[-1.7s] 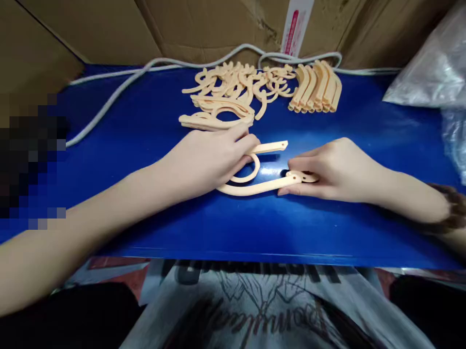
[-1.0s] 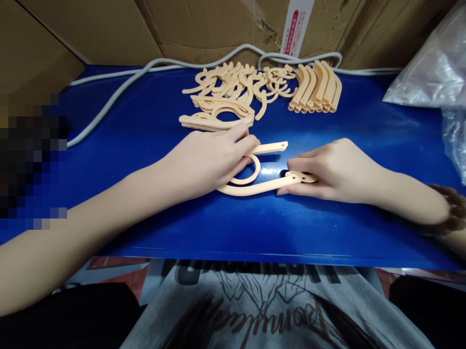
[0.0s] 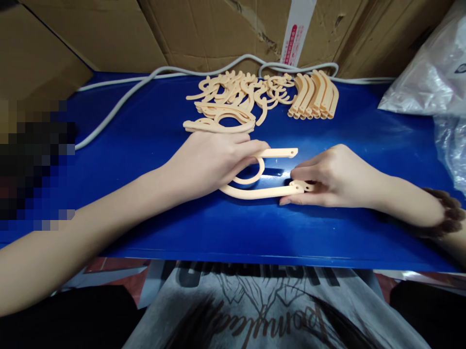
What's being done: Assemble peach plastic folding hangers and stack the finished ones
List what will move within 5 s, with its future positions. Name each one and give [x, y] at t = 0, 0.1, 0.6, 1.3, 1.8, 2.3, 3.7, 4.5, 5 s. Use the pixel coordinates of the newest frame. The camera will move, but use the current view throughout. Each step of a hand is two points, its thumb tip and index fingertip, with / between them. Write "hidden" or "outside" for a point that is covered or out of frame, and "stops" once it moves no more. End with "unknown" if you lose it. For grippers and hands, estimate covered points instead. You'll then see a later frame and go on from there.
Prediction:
peach plastic folding hanger arms: [250, 174] [250, 172] [246, 163] [246, 161] [247, 163] [242, 156] [245, 157] [243, 161] [243, 165]
peach plastic hanger hook piece: [306, 186] [306, 184] [304, 182] [304, 180] [305, 185] [307, 192] [298, 172] [301, 181] [300, 182]
left hand: [254, 152]/[260, 151] [254, 152]/[261, 150] [245, 140]/[256, 140] [242, 139]/[259, 137] [244, 139]/[259, 141] [239, 136]/[247, 134] [236, 140]/[248, 136] [238, 140]/[245, 141] [239, 147]/[245, 149]
right hand: [280, 204]/[313, 191] [280, 202]/[313, 189] [279, 196]/[312, 189] [277, 192]/[307, 187] [279, 196]/[309, 191] [279, 220]/[318, 198] [279, 180]/[290, 170] [276, 195]/[300, 183] [276, 189]/[299, 183]

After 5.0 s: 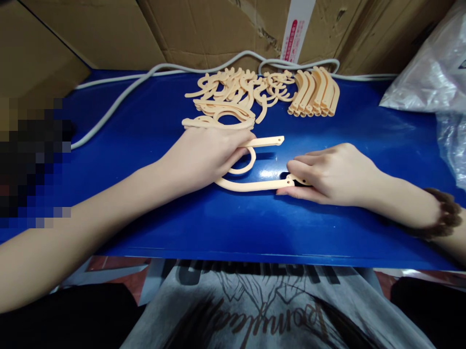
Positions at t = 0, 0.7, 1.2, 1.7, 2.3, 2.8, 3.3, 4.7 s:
peach plastic folding hanger arms: [242, 163] [242, 165] [242, 165] [242, 166] [245, 170] [244, 169] [246, 164] [254, 163]
peach plastic hanger hook piece: [301, 180] [300, 180] [300, 180] [300, 179] [300, 178] [300, 178] [309, 170] [311, 163]
left hand: [239, 145]/[245, 148] [238, 148]/[245, 151] [238, 148]/[244, 150] [238, 149]/[244, 151] [234, 158]/[243, 151] [237, 155]/[244, 150] [238, 147]/[240, 154] [256, 162]/[257, 167]
right hand: [276, 187]/[299, 182] [275, 189]/[301, 183] [275, 190]/[300, 182] [278, 189]/[299, 182] [276, 189]/[298, 182] [277, 187]/[298, 182] [283, 180]/[299, 182] [292, 167]/[283, 164]

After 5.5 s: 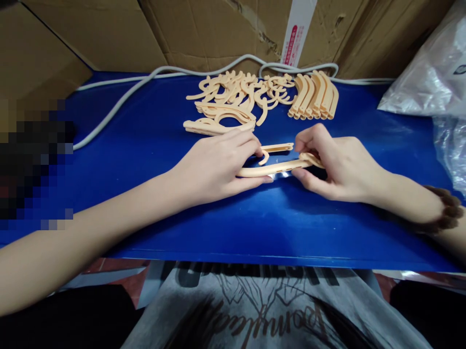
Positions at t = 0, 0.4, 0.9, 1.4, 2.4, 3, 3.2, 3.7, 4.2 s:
peach plastic folding hanger arms: [252, 164] [249, 158] [253, 147] [257, 149] [251, 175] [249, 168] [249, 166] [248, 157] [249, 158]
peach plastic hanger hook piece: [312, 160] [308, 156] [337, 115] [326, 134] [319, 183] [308, 192] [307, 192] [308, 160] [303, 161]
left hand: [269, 176]/[257, 159] [266, 164]/[254, 159] [261, 147]/[250, 158] [265, 142]/[263, 151] [269, 171]/[272, 178] [253, 152]/[272, 157] [249, 150]/[274, 151] [239, 144]/[273, 140] [240, 145]/[274, 142]
right hand: [289, 169]/[289, 159] [296, 153]/[298, 160] [316, 111]/[318, 110] [294, 142]/[295, 143] [289, 192]/[293, 190] [298, 199]/[298, 195] [289, 198]/[299, 193] [290, 166]/[304, 168] [288, 173]/[295, 166]

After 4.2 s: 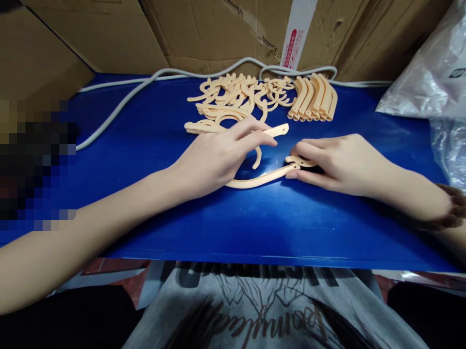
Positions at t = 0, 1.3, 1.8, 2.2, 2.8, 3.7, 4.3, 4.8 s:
peach plastic folding hanger arms: [249, 159] [250, 166] [249, 167] [249, 171] [254, 175] [253, 172] [255, 166] [256, 166]
peach plastic hanger hook piece: [302, 162] [302, 160] [301, 163] [300, 164] [299, 166] [302, 174] [306, 169] [302, 164]
left hand: [240, 147]/[274, 144] [247, 153]/[272, 162] [247, 154]/[272, 161] [250, 160]/[268, 166] [257, 164]/[280, 163] [273, 185]/[259, 188] [273, 177]/[263, 184] [274, 177]/[262, 182]
right hand: [288, 174]/[295, 167] [287, 176]/[301, 167] [286, 177]/[302, 170] [286, 179]/[296, 170] [284, 178]/[297, 172] [286, 186]/[304, 183] [284, 173]/[308, 181] [280, 172]/[300, 177]

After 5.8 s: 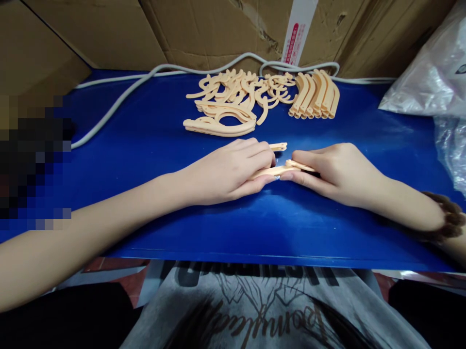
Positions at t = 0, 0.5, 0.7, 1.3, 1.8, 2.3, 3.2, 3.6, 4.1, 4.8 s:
peach plastic hanger hook piece: [301, 166] [301, 163] [301, 165] [307, 164] [306, 168] [301, 147] [306, 163] [305, 163] [303, 163] [301, 167]
left hand: [270, 175]/[262, 180] [270, 174]/[264, 179] [271, 174]/[264, 180] [272, 171]/[273, 170] [274, 173]/[271, 171] stops
right hand: [280, 170]/[305, 178] [276, 170]/[302, 177] [279, 167]/[305, 177] [279, 161]/[306, 172] [281, 162]/[298, 174] [294, 142]/[312, 164] [286, 168]/[313, 175] [281, 163]/[311, 174] [276, 165]/[305, 174] [274, 169]/[301, 178]

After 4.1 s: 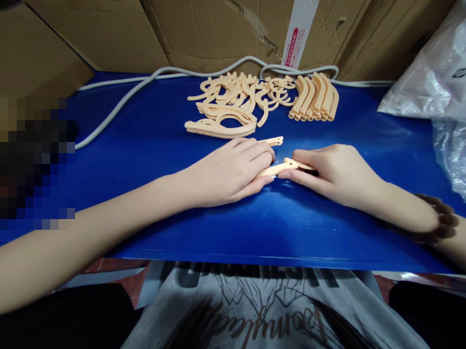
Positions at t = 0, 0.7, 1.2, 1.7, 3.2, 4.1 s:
peach plastic hanger hook piece: [302, 165] [301, 169] [301, 170] [300, 172] [298, 174] [301, 170]
right hand: [276, 166]/[305, 176] [274, 171]/[301, 180] [276, 173]/[306, 180] [275, 176]/[307, 180] [275, 179]/[298, 182] [275, 172]/[311, 179]

